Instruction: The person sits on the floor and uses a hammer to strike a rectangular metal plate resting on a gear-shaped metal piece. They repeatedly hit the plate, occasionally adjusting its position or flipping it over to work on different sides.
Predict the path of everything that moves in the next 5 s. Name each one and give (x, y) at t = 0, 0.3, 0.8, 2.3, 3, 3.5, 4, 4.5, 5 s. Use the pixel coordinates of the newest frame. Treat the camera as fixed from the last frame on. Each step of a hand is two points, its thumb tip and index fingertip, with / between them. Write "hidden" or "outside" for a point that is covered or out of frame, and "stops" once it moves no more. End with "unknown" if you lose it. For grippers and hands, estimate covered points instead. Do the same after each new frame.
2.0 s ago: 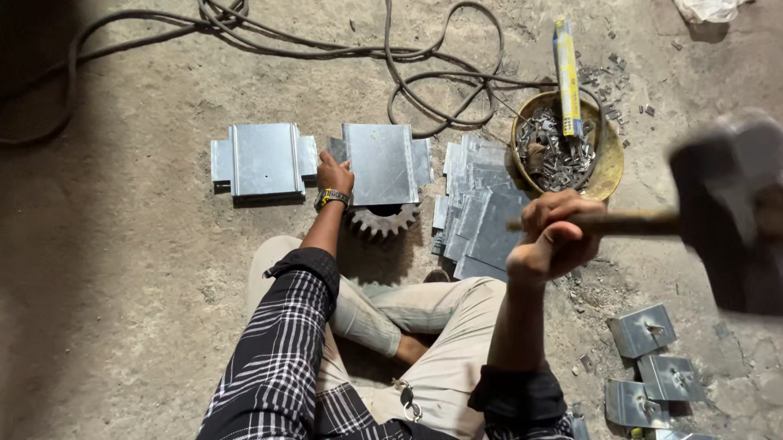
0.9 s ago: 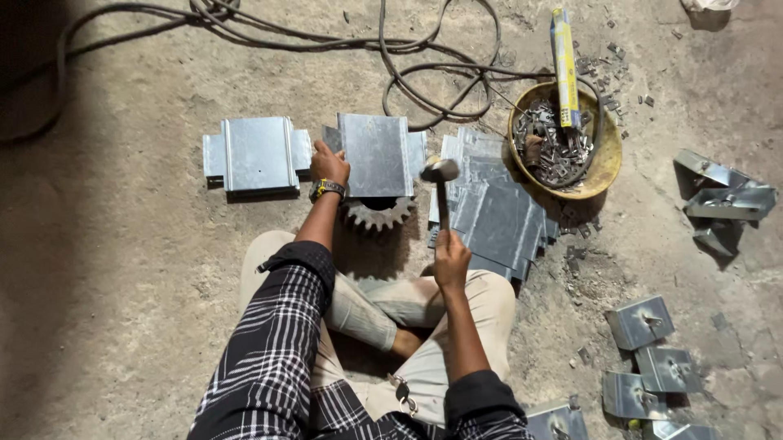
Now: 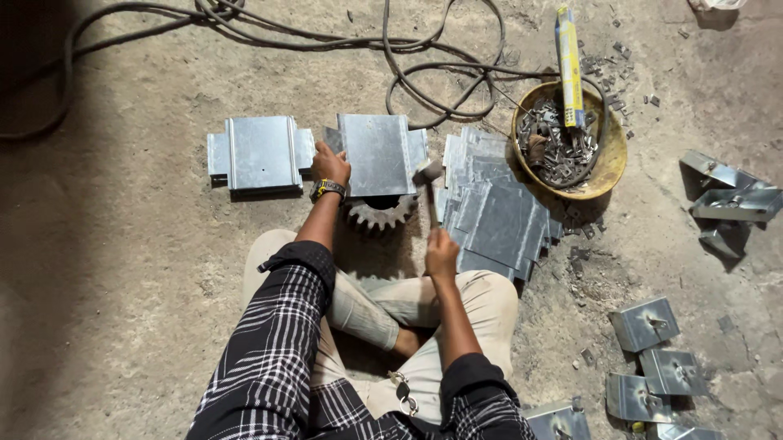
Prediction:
hammer with wooden handle: (432, 202) (446, 198) (425, 209) (449, 185) (429, 197) (448, 194) (428, 200) (439, 193) (424, 202)
rectangular metal plate with tabs: (376, 155) (378, 157) (376, 161) (377, 168) (377, 168) (376, 172) (379, 174) stops
left hand: (342, 153)/(325, 150) (343, 156)/(326, 151) (344, 156)/(326, 151) (342, 165)/(324, 158) (343, 164)/(325, 158) (342, 167)/(324, 162) stops

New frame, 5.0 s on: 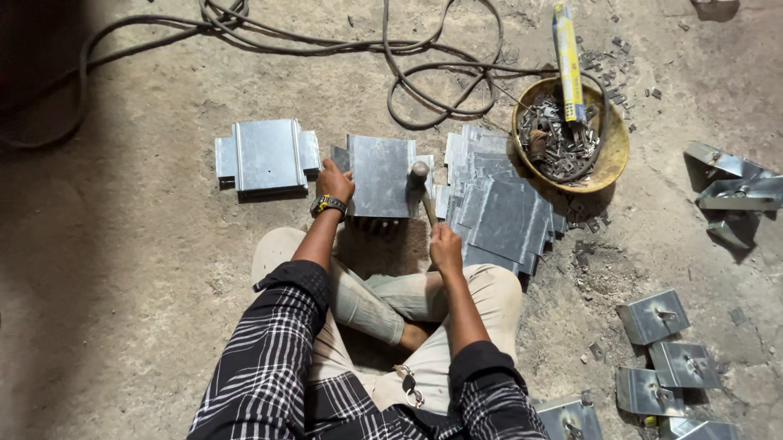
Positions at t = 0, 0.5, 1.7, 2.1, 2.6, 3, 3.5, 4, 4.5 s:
hammer with wooden handle: (427, 199) (435, 188) (441, 185) (450, 187) (431, 198) (473, 183) (464, 184) (438, 193) (465, 179)
rectangular metal plate with tabs: (382, 177) (381, 177) (383, 184) (383, 186) (383, 183) (386, 198) stops
left hand: (349, 172)/(331, 168) (348, 175)/(330, 169) (349, 183)/(331, 176) (350, 183)/(330, 177) (350, 183)/(331, 176) (349, 196)/(334, 189) stops
right hand: (442, 223)/(439, 227) (446, 219)/(440, 227) (446, 215)/(439, 224) (451, 221)/(443, 227) (442, 221)/(437, 229) (462, 211)/(452, 219) (450, 215)/(449, 225) (438, 223)/(439, 232) (459, 209)/(450, 217)

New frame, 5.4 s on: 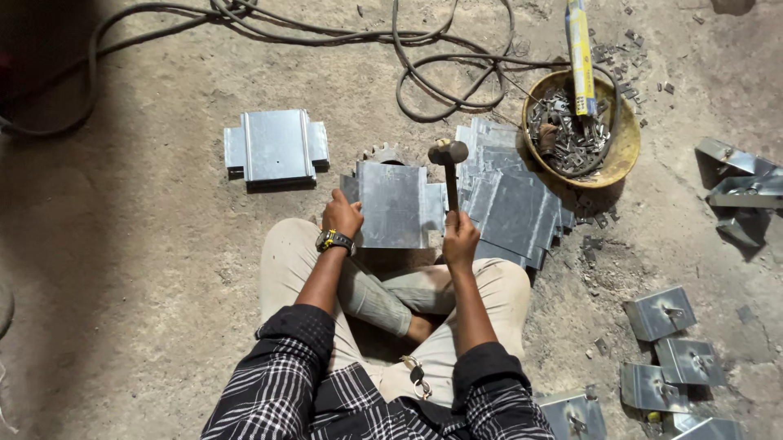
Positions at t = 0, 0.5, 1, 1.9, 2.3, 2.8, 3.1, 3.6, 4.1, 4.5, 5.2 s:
hammer with wooden handle: (451, 183) (461, 179) (447, 184) (437, 186) (444, 187) (429, 193) (434, 199) (466, 173) (470, 164) (457, 169) (445, 184)
rectangular metal plate with tabs: (391, 205) (395, 207) (393, 209) (388, 197) (387, 193) (385, 188) (384, 188) (376, 191) (373, 188) stops
left hand: (359, 204)/(340, 198) (360, 205)/(341, 198) (358, 204)/(339, 200) (356, 194)/(338, 190) (353, 188)/(335, 184) (351, 186)/(333, 182) (350, 184)/(332, 179) (346, 188)/(328, 183) (342, 181)/(325, 174) (342, 179)/(324, 168) (342, 175)/(324, 166)
right hand: (452, 215)/(452, 225) (460, 211)/(453, 217) (450, 212)/(445, 219) (449, 220)/(448, 216) (453, 220)/(450, 213) (447, 223)/(445, 218) (446, 223)/(446, 219) (463, 215)/(468, 193) (462, 209)/(468, 191) (459, 215)/(462, 199) (450, 214)/(451, 203)

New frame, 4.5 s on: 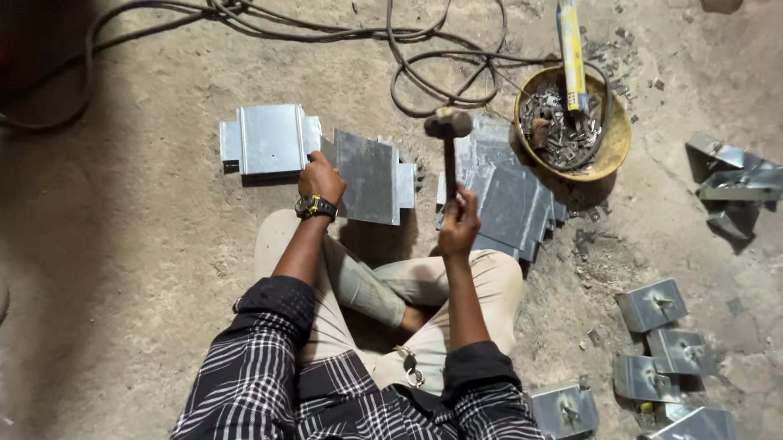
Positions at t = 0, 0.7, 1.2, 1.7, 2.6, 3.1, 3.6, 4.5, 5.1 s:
hammer with wooden handle: (449, 160) (437, 176) (433, 181) (439, 181) (454, 156) (443, 172) (422, 191) (469, 170) (444, 195)
rectangular metal plate with tabs: (366, 177) (366, 176) (366, 173) (367, 170) (364, 165) (365, 162) stops
left hand: (335, 173)/(317, 163) (336, 169)/(317, 161) (335, 168)/(318, 160) (334, 165)/(319, 159) (332, 160)/(315, 153) (332, 157)/(315, 151) stops
right hand: (451, 206)/(454, 190) (443, 206)/(444, 194) (444, 207)/(444, 194) (448, 211)/(448, 198) (457, 198)/(461, 186) (445, 204)/(439, 207) (431, 208)/(433, 210) (452, 208)/(450, 213) (437, 217)/(439, 222)

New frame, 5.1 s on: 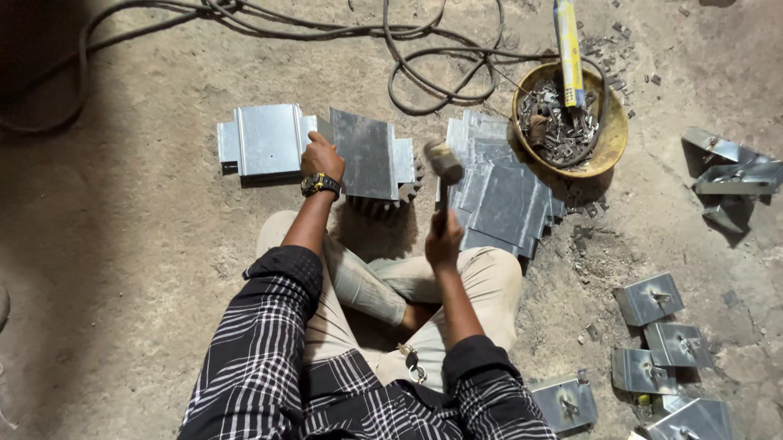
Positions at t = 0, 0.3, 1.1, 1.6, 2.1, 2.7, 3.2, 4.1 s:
hammer with wooden handle: (444, 189) (444, 185) (425, 199) (433, 203) (419, 178) (420, 182) (431, 192) (424, 178)
rectangular metal plate with tabs: (363, 154) (361, 153) (367, 156) (374, 159) (352, 139) (354, 150) (361, 159) (362, 162)
left hand: (333, 149)/(317, 144) (333, 149)/(316, 143) (336, 151)/(316, 145) (345, 151)/(324, 146) (322, 131)/(308, 126) (323, 146)/(307, 140) (334, 150)/(316, 144) (332, 153)/(316, 146)

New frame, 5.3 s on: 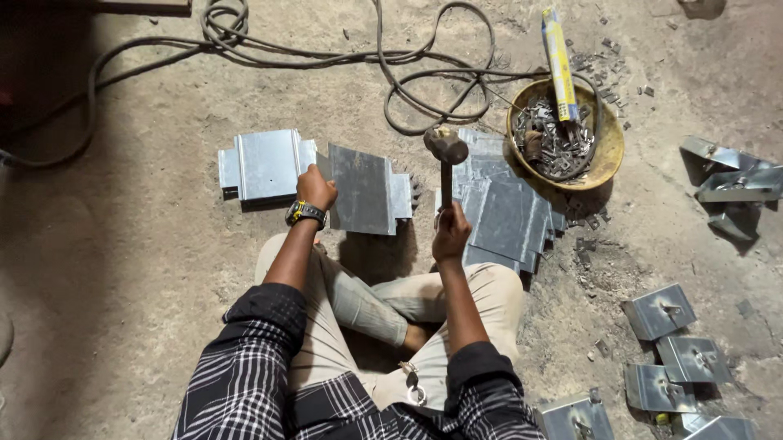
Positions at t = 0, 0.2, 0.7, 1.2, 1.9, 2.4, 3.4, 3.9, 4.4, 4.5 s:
hammer with wooden handle: (447, 177) (420, 191) (426, 185) (438, 185) (427, 191) (431, 185) (429, 196) stops
right hand: (445, 211)/(440, 218) (434, 215)/(431, 220) (433, 214)/(429, 219) (445, 214)/(437, 227) (436, 218)/(431, 226) (438, 219)/(432, 226) (437, 226)/(432, 231) (444, 227)/(439, 233) (437, 225)/(432, 229) (439, 227)/(433, 228)

